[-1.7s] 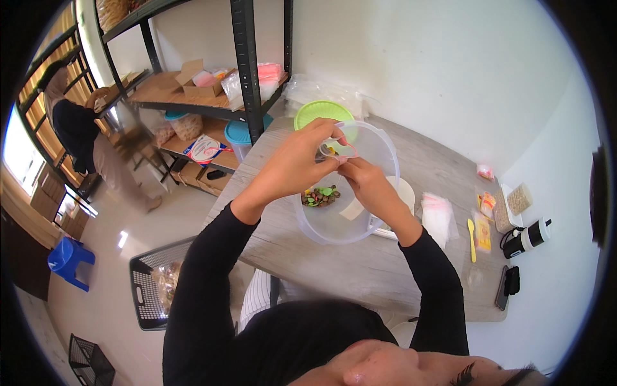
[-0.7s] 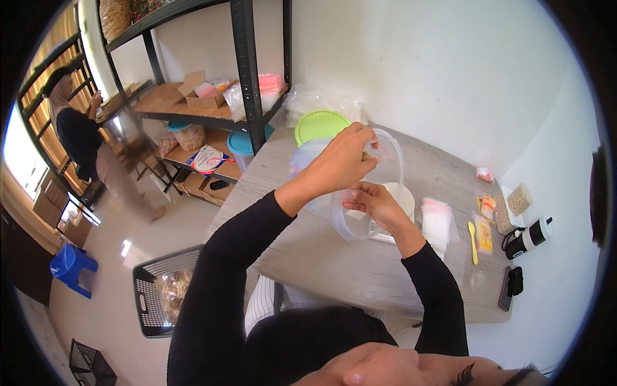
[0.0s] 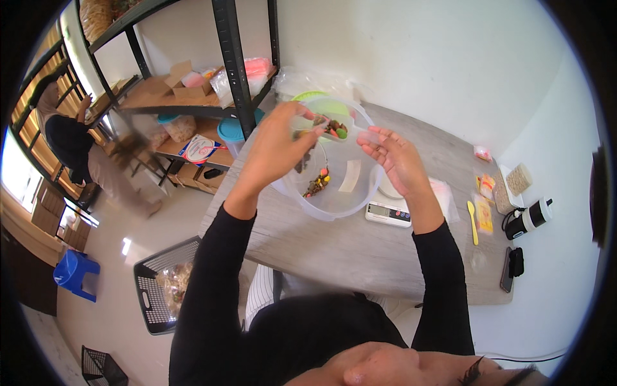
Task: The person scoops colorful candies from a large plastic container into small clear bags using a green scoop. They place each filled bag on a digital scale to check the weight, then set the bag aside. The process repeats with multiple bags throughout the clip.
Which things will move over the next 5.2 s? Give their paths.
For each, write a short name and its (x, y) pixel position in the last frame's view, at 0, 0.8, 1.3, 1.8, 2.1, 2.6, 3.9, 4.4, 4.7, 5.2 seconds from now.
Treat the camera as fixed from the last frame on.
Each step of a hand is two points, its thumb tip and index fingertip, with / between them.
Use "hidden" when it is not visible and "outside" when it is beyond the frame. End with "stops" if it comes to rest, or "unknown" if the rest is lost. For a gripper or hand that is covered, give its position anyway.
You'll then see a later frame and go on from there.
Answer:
translucent plastic scoop: (335, 129) (316, 106) (305, 103) (336, 162) (327, 175) (303, 171) stops
small clear candy bag: (305, 147) (287, 140) (288, 137) (284, 133) (284, 126) (332, 115) (331, 130) (334, 133) (334, 135) (329, 133)
left hand: (318, 130)/(307, 115) (300, 138)/(282, 122) (301, 144)/(287, 131) (294, 142)/(279, 125) (295, 133)/(276, 105) (338, 134)/(322, 111) (334, 151)/(334, 124) (332, 152)/(331, 106) (334, 157)/(333, 107) (329, 156)/(334, 117)
right hand: (381, 134)/(367, 130) (360, 66)/(347, 70) (327, 69)/(313, 73) (345, 140)/(339, 141) (334, 145)/(332, 142) (342, 118)/(346, 119) (358, 125)/(358, 124) (363, 135)/(363, 133) stops

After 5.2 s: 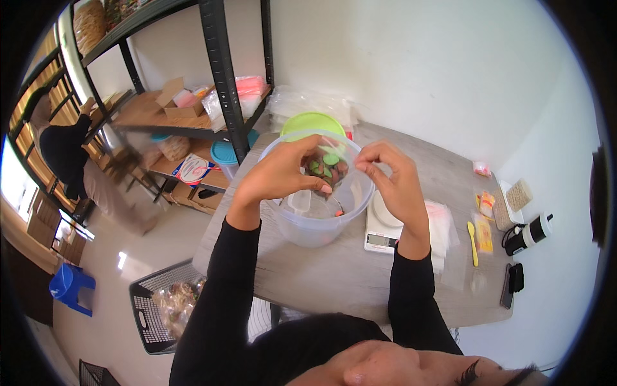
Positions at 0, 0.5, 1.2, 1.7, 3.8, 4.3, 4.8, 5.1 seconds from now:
large clear plastic container: (316, 193) (316, 193) (316, 193) (316, 193) (342, 202) (340, 195) stops
translucent plastic scoop: (299, 201) (299, 201) (299, 201) (299, 201) (316, 199) (315, 192) (317, 196) (328, 188)
small clear candy bag: (327, 166) (411, 183) (397, 208) (396, 205) (313, 168) (309, 155) stops
left hand: (326, 190)/(331, 147) (299, 155)/(299, 121) (293, 151)/(288, 124) (302, 156)/(300, 128) (317, 183)/(320, 148) (313, 172)/(316, 138) stops
right hand: (363, 164)/(365, 162) (437, 181)/(435, 180) (425, 208)/(426, 205) (424, 195)/(423, 194) (333, 214)/(334, 207) (324, 194)/(324, 186) (330, 197)/(328, 189) (352, 190)/(353, 184)

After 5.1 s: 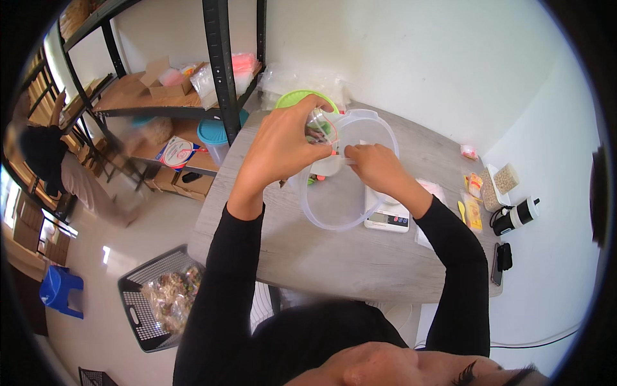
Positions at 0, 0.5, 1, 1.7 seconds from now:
large clear plastic container: (345, 171) (348, 171) (351, 172) (330, 158)
translucent plastic scoop: (327, 166) (335, 175) (317, 175) (314, 147)
small clear candy bag: (320, 128) (323, 131) (328, 130) (327, 90)
left hand: (327, 147)/(325, 112) (328, 147)/(329, 114) (334, 144)/(336, 113) (331, 110)/(326, 90)
right hand: (351, 167)/(351, 161) (350, 172)/(357, 166) (332, 178)/(335, 175) (339, 142)/(330, 151)

